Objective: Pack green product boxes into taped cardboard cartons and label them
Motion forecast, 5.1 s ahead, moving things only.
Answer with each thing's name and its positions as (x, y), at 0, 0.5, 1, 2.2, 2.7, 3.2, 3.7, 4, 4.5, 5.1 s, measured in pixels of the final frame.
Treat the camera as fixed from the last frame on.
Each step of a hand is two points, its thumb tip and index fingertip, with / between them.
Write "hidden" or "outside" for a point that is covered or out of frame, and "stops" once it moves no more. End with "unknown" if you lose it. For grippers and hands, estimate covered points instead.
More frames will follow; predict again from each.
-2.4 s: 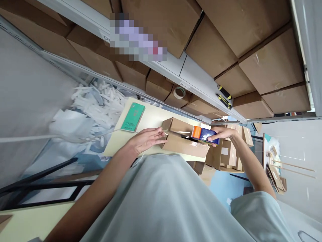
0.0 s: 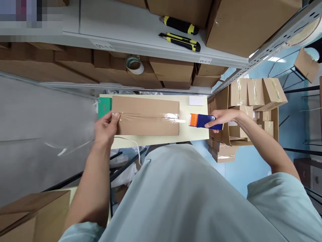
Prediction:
orange and blue tape dispenser: (205, 121) (197, 120) (196, 115) (96, 6) (100, 4) (105, 10) stops
left hand: (120, 110)/(121, 111) (120, 115)/(122, 114) (114, 109)/(106, 96) outside (29, 65)/(23, 49) (77, 98)/(89, 77) (118, 102)/(131, 78) (139, 110)/(145, 91) (133, 123)/(136, 99) (110, 126)/(120, 97)
right hand: (205, 129)/(213, 130) (191, 129)/(200, 128) (190, 121)/(197, 120) (109, 25)/(110, 9) (113, 24)/(111, 4) (136, 93)/(132, 83) (180, 117)/(178, 111) (180, 118)/(177, 112) (175, 117)/(173, 111) (168, 122)/(166, 116)

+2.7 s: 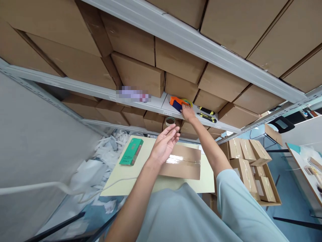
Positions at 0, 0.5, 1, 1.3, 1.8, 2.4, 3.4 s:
left hand: (177, 130)/(174, 125) (179, 143)/(181, 134) (202, 146)/(200, 136) (211, 151)/(207, 143) (210, 157)/(205, 146) (204, 156)/(201, 144) (206, 165)/(206, 153)
right hand: (182, 110)/(182, 104) (199, 143)/(194, 137) (210, 160)/(206, 156) (210, 160)/(206, 156) (208, 159)/(204, 155) (205, 162)/(202, 158) (203, 166)/(204, 164)

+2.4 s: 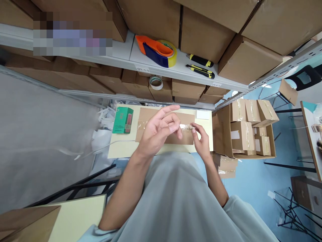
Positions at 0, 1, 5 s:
left hand: (180, 125)/(179, 108) (179, 138)/(186, 119) (125, 124)/(138, 126)
right hand: (193, 129)/(190, 124) (176, 139)/(173, 137) (198, 129)/(192, 127)

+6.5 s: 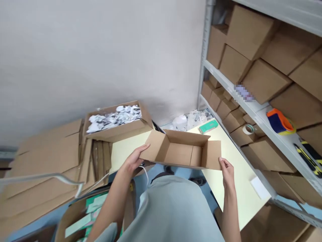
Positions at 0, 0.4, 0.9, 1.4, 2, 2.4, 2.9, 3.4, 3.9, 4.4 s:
long brown cardboard carton: (182, 151) (110, 146) (95, 148) (87, 146) stops
crumpled white paper wad: hidden hidden hidden (142, 115) (122, 125) (132, 145) (129, 145) (133, 142) stops
crumpled white paper wad: hidden hidden hidden hidden hidden hidden hidden hidden (137, 117) (126, 142)
left hand: (151, 145)/(152, 145) (84, 156)/(89, 154) (75, 160)/(73, 158) (101, 121)/(103, 117) (95, 124)/(100, 118) (113, 144)/(116, 140) (109, 145)/(112, 140) (80, 122)/(95, 124) (88, 122)/(99, 122) (88, 140)/(98, 139)
right hand: (219, 158)/(216, 159) (155, 135)/(160, 138) (131, 133)/(141, 133) (128, 111)/(128, 107) (99, 120)/(102, 123) (114, 141)/(111, 140) (114, 141)/(112, 140) (122, 118)/(125, 116) (121, 116)/(122, 114) (101, 143)/(98, 141)

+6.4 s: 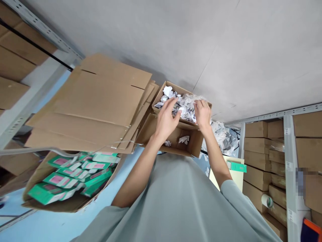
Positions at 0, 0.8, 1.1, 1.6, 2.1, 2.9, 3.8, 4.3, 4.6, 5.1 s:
long brown cardboard carton: (172, 137) (172, 137) (172, 137) (172, 140) (189, 149) (239, 216) (245, 216) (241, 212) stops
green product box: (237, 167) (237, 167) (237, 167) (237, 167) (237, 167) (237, 167) (237, 167) (240, 166) (242, 167) (270, 211)
crumpled white paper wad: (184, 140) (184, 140) (184, 140) (184, 140) (195, 152) (224, 215) stops
crumpled white paper wad: (168, 143) (168, 143) (168, 143) (168, 143) (177, 150) (215, 195) (222, 195) stops
clear bubble wrap piece: (188, 105) (166, 132) (161, 135) (170, 137) (186, 144) (247, 212) (258, 210) hidden hidden hidden
left hand: (179, 111)/(179, 98) (164, 132)/(169, 126) (154, 137)/(158, 127) (144, 136)/(143, 128) (164, 134)/(164, 126) (246, 194)/(245, 186) (250, 184)/(248, 177) (234, 170)/(235, 161) (235, 169)/(235, 163) (266, 196)/(279, 204)
right hand: (195, 104)/(193, 103) (167, 136)/(165, 125) (164, 138)/(162, 130) (203, 145)/(204, 147) (218, 163)/(215, 165) outside outside (256, 173)/(258, 169) (258, 178)/(261, 173) (281, 234)/(297, 228)

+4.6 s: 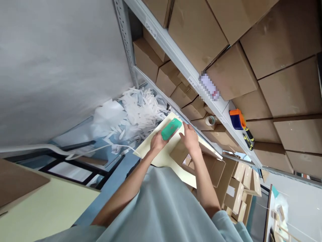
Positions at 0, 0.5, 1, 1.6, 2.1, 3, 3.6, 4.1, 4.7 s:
long brown cardboard carton: (197, 163) (197, 163) (197, 163) (197, 163) (198, 164) outside outside outside outside
green product box: (171, 128) (203, 156) (201, 165) (209, 161) (202, 166) outside outside outside outside
crumpled white paper wad: (197, 160) (197, 160) (197, 160) (197, 160) (192, 165) hidden hidden hidden hidden
crumpled white paper wad: (183, 160) (183, 160) (183, 160) (183, 160) (182, 167) outside outside outside outside
left hand: (167, 140)/(163, 133) (189, 158)/(204, 148) (194, 164)/(204, 159) (190, 154)/(187, 145) (185, 163)/(182, 164) unknown
right hand: (181, 134)/(182, 122) (216, 170)/(223, 153) (207, 177)/(210, 166) (223, 176)/(221, 177) (219, 178)/(218, 180) outside outside outside unknown

